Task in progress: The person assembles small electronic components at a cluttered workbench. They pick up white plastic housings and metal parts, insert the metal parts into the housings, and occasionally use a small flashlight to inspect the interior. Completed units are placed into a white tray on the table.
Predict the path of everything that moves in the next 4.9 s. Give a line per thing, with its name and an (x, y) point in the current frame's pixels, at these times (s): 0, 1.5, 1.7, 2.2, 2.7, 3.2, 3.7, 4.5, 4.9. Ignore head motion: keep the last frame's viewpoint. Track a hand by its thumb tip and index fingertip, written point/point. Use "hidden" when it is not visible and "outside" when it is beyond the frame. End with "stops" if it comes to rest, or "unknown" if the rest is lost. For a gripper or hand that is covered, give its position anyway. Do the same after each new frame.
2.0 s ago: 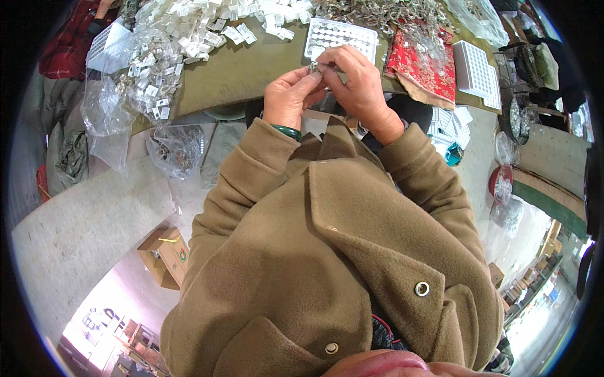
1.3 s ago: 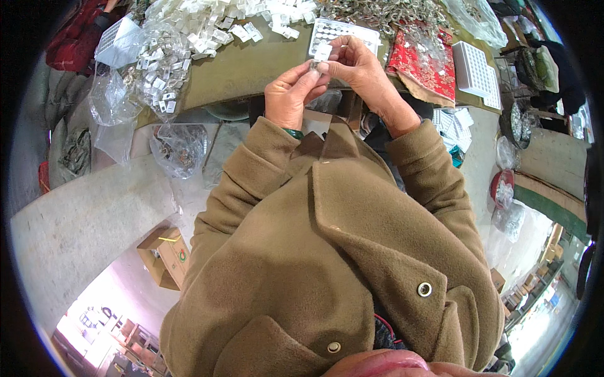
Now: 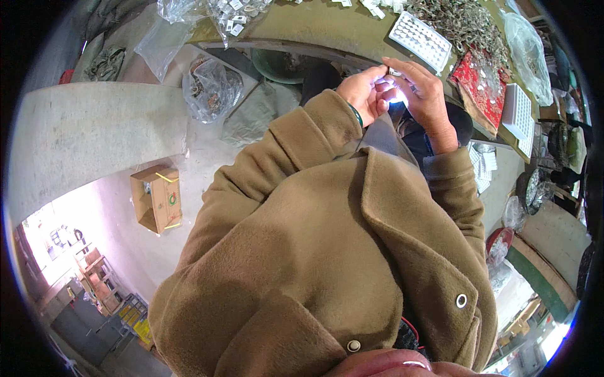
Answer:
white keychain light with metal clasp: (392, 73) (421, 86) (422, 86) (422, 88) (425, 79) (428, 66) (415, 61) (406, 55) (390, 51)
left hand: (378, 63)/(387, 73) (423, 85)/(427, 92) (425, 85)/(429, 93) (424, 87)/(428, 95) (420, 72)/(430, 82) (422, 58)/(433, 68) (410, 55)/(418, 65) (406, 57)/(409, 59) (402, 53)/(403, 53)
right hand: (394, 79)/(388, 61) (474, 94)/(477, 93) (476, 95)/(479, 95) (488, 95)/(486, 92) (479, 82)/(474, 71) (453, 67)/(449, 62) (427, 68)/(426, 64) (437, 46)/(435, 42) (435, 7)/(435, 6)

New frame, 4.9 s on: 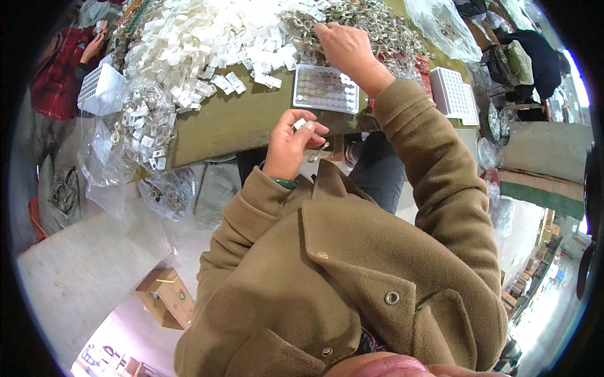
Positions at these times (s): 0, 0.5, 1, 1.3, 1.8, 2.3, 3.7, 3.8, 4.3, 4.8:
white keychain light with metal clasp: (299, 124) hidden hidden hidden (277, 140) hidden hidden hidden hidden hidden
metal keychain clasp with LED part: hidden (351, 31) (288, 108) (296, 115) (302, 129) (306, 146) (302, 137) (304, 138) (302, 142) (301, 147)
left hand: (311, 122)/(313, 119) (295, 110)/(304, 105) (277, 109)/(281, 107) (285, 122)/(286, 121) (297, 138)/(296, 136) (256, 82)/(259, 70) (284, 127)/(287, 114) (285, 127)/(287, 113) (293, 130)/(291, 113) (286, 126)/(290, 121)
right hand: (327, 37)/(327, 35) (345, 17)/(341, 19) (277, 94)/(276, 89) (291, 113)/(291, 97) (305, 128)/(306, 125) (303, 136)/(305, 134) (306, 122)/(302, 122) (306, 123)/(303, 124) (303, 128)/(302, 129) (304, 138)/(296, 121)

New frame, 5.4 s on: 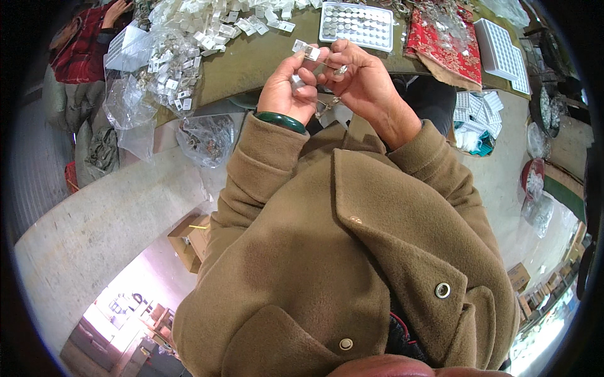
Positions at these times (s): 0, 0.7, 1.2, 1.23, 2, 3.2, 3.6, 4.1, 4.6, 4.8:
white keychain light with metal clasp: (296, 81) (300, 85) (314, 93) (313, 92) hidden (315, 80) hidden hidden hidden hidden
metal keychain clasp with LED part: (335, 85) (326, 71) (334, 87) (334, 87) (309, 102) (333, 78) (322, 98) (326, 64) (327, 73) (326, 71)
white hinged plastic housing: (306, 50) (302, 51) (319, 59) (317, 58) (312, 48) (321, 49) (322, 45) (327, 56) (326, 59) (329, 46)
left hand: (297, 52)/(308, 46) (302, 62)/(307, 57) (316, 69)/(324, 66) (315, 69)/(323, 66) (309, 61)/(315, 53) (316, 55)/(322, 55) (319, 57)/(325, 54) (328, 65)/(332, 59) (328, 67)/(327, 54) (323, 64)/(326, 52)
right hand: (336, 53)/(337, 51) (354, 29)/(354, 24) (341, 31)/(340, 28) (341, 30)/(340, 27) (326, 50)/(331, 42) (359, 25)/(358, 20) (354, 33)/(350, 28) (339, 60)/(335, 55) (335, 59)/(335, 49) (332, 50)/(334, 39)

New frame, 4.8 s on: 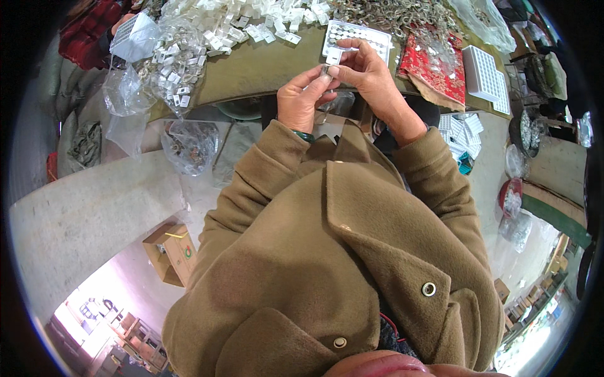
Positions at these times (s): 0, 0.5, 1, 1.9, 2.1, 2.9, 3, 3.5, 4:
white keychain light with metal clasp: hidden (316, 104) (318, 102) (334, 114) (336, 112) (335, 118) stops
metal keychain clasp with LED part: (327, 83) (330, 85) (333, 103) (352, 109) (337, 123) (338, 130) (334, 139) (339, 132) (337, 131)
white hinged plastic housing: (332, 60) (331, 71) (327, 78) (348, 96) (348, 92) (347, 97) stops
left hand: (324, 76)/(327, 66) (319, 79)/(330, 79) (315, 71)/(325, 80) (347, 97)/(356, 99) (346, 92)/(355, 95) (345, 96)/(355, 100) stops
right hand: (335, 64)/(337, 55) (334, 68)/(319, 71) (331, 87)/(320, 67) (382, 99)/(381, 86) (391, 90)/(393, 78) (382, 91)/(386, 78) (382, 92)/(386, 79) (369, 92)/(372, 80) (368, 92)/(376, 78)

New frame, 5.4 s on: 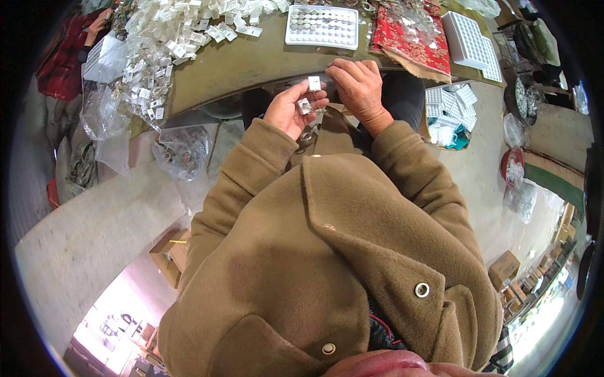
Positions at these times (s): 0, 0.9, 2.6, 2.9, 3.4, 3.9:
metal keychain clasp with LED part: (308, 134) (312, 121) hidden hidden hidden hidden
left hand: (302, 81)/(318, 83) (298, 71)/(309, 74) (129, 111)/(124, 101) (142, 93)/(138, 87) (118, 96)/(122, 87) (157, 104)/(152, 93)
right hand: (336, 77)/(334, 71) (317, 73)/(314, 71) (334, 14)/(328, 13) outside outside outside

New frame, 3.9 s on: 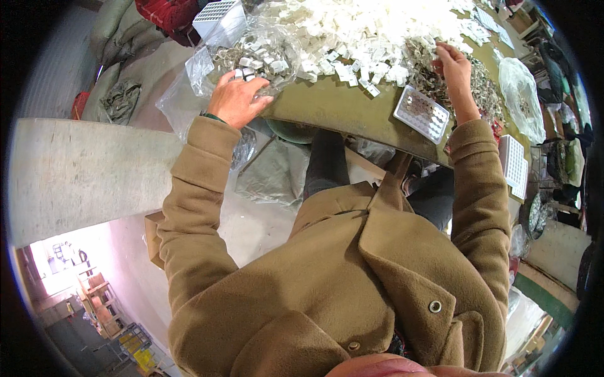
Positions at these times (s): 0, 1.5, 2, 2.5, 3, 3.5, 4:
metal keychain clasp with LED part: (438, 55) (425, 129) (414, 136) (416, 137) (406, 141) (404, 143) (398, 148)
left hand: (265, 99)/(264, 86) (416, 129)/(417, 130) (414, 140)/(413, 137) (412, 140)/(412, 134) (401, 144)/(397, 142) (397, 148)/(395, 146) (394, 135)/(393, 140)
right hand: (436, 48)/(433, 43) (435, 130)/(429, 118) (425, 138)/(422, 135) (419, 140)/(419, 138) (409, 145)/(411, 142) (408, 143)/(409, 142) (402, 148)/(404, 147)

